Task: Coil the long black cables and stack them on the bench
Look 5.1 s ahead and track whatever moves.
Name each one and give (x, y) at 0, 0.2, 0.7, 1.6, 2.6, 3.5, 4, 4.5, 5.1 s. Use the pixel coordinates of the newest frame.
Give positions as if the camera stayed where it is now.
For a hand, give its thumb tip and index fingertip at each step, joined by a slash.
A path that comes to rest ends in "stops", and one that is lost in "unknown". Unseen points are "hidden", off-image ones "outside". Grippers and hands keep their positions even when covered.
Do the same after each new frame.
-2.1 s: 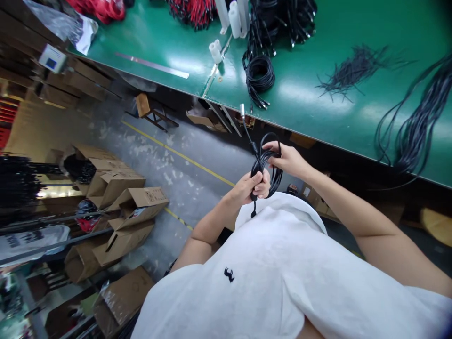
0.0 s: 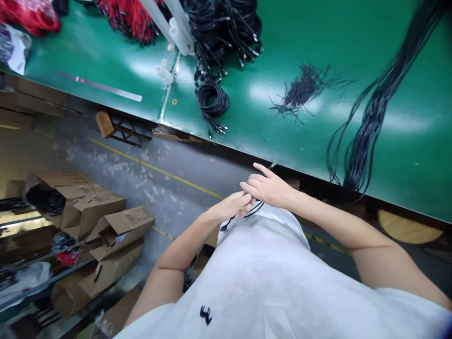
long black cable: (251, 204) (261, 193) (276, 164) hidden (251, 163) (259, 173) (249, 140) (251, 136) (261, 138)
left hand: (252, 194)/(250, 207) (263, 180)/(265, 197) (279, 166)/(279, 180) unknown
right hand: (249, 193)/(241, 192) (263, 188)/(253, 185) (280, 165)/(274, 170) (308, 127)/(305, 130) (252, 161)/(250, 162) (259, 157)/(261, 159) (251, 133)/(256, 136) (258, 131)/(260, 132) (264, 141)/(265, 141)

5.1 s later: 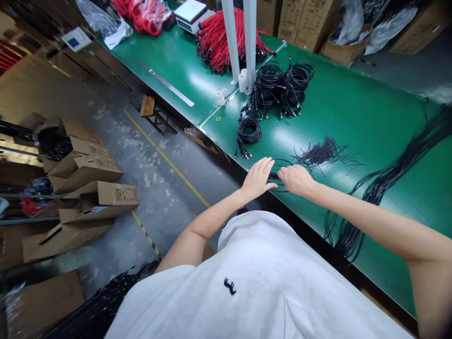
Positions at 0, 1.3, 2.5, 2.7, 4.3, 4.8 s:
long black cable: (280, 175) (296, 177) (259, 123) (253, 126) stops
long black cable: hidden hidden hidden hidden (339, 249) (282, 239)
left hand: (277, 186)/(278, 172) (276, 170)/(276, 172) (252, 125)/(251, 121) (248, 132)/(244, 127) (292, 266)/(300, 255) (265, 241)/(262, 245)
right hand: (282, 178)/(281, 178) (297, 170)/(296, 162) (266, 129)/(266, 136) (257, 135)/(263, 138) (330, 260)/(321, 265) unknown

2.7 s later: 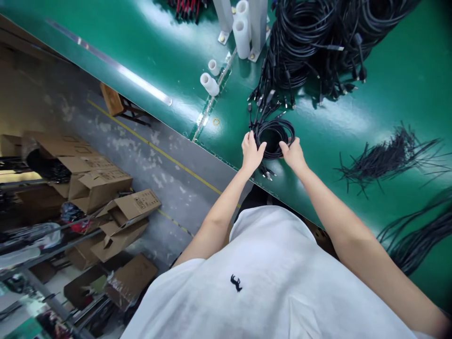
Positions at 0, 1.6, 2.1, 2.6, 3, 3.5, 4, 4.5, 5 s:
long black cable: hidden (388, 272) (316, 252) (339, 259) (283, 275) (301, 328) (262, 310) (289, 329) (268, 321)
left hand: (267, 141)/(258, 129) (331, 284)/(339, 271) (299, 255)/(295, 258) (259, 262)/(257, 264) (239, 280)/(252, 288) outside/(306, 324) (240, 306)/(260, 307) outside/(310, 336) (255, 315)/(269, 312)
right hand: (280, 140)/(288, 139) (375, 281)/(363, 282) unknown

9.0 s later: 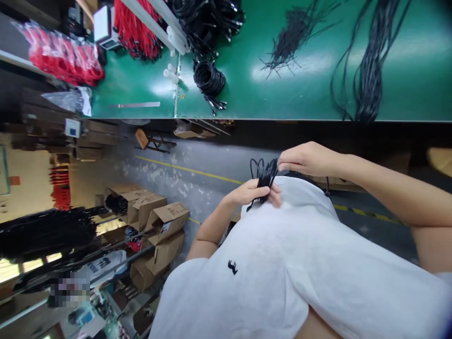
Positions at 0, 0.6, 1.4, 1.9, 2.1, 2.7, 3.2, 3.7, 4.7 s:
long black cable: (264, 176) (238, 171) (259, 184) (243, 173) (242, 168) (225, 152) (238, 119) (252, 85) (240, 85)
left hand: (269, 187)/(276, 190) (226, 163)/(238, 159) (258, 202)/(263, 205) (233, 166)/(234, 172) (226, 160)/(230, 166) (218, 147)/(222, 157) (229, 115)/(236, 131) (247, 85)/(248, 98) (237, 90)/(241, 95)
right hand: (278, 167)/(284, 171) (306, 168)/(311, 171) (266, 199)/(252, 174) (248, 171)/(252, 170) (251, 157)/(254, 164) (277, 132)/(280, 133) (296, 72)/(297, 72) (288, 79)/(291, 81) (231, 87)/(238, 92)

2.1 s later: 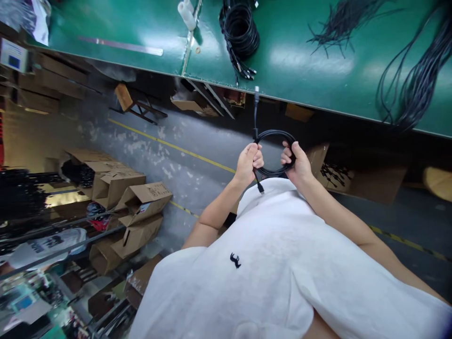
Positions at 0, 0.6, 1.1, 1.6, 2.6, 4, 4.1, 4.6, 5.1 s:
long black cable: (274, 153) (256, 130) (279, 92) (311, 52) (296, 47) (297, 73) (298, 71) (297, 64) (295, 52)
left hand: (258, 139)/(260, 148) (251, 121)/(248, 135) (272, 83)/(272, 107) (307, 49)/(301, 68) (291, 51)/(291, 63) (314, 54)/(304, 69) (316, 53)/(305, 68) (300, 63)/(318, 39) (301, 49)/(293, 46)
right hand: (292, 141)/(286, 150) (309, 121)/(310, 124) (336, 61)/(336, 62) (346, 60)/(346, 64) (287, 44)/(290, 56) (305, 67)/(304, 71) (306, 66)/(304, 71) (307, 53)/(309, 57) (297, 37)/(301, 42)

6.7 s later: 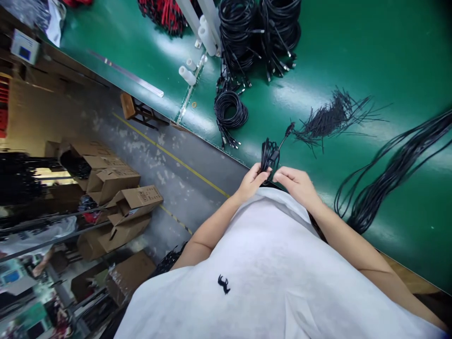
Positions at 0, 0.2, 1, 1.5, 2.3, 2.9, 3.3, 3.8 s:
long black cable: (230, 109) (230, 109) (230, 109) (230, 109) (242, 103) (298, 159) (291, 159) (323, 180)
long black cable: (270, 158) (267, 168) (240, 146) (186, 92) (175, 125) (229, 108) (225, 108) (228, 114)
left hand: (267, 172)/(268, 171) (245, 157)/(249, 166) (244, 148)/(247, 147) (176, 100)/(187, 97) (174, 129)/(180, 129) (226, 109)/(225, 108) (229, 115)/(226, 107) (272, 198)/(272, 201)
right hand: (277, 172)/(277, 179) (286, 164)/(285, 153) (267, 144)/(268, 148) (246, 106)/(241, 108) (248, 107)/(248, 111) (321, 169)/(315, 169) (315, 165)/(308, 170) (334, 190)/(332, 194)

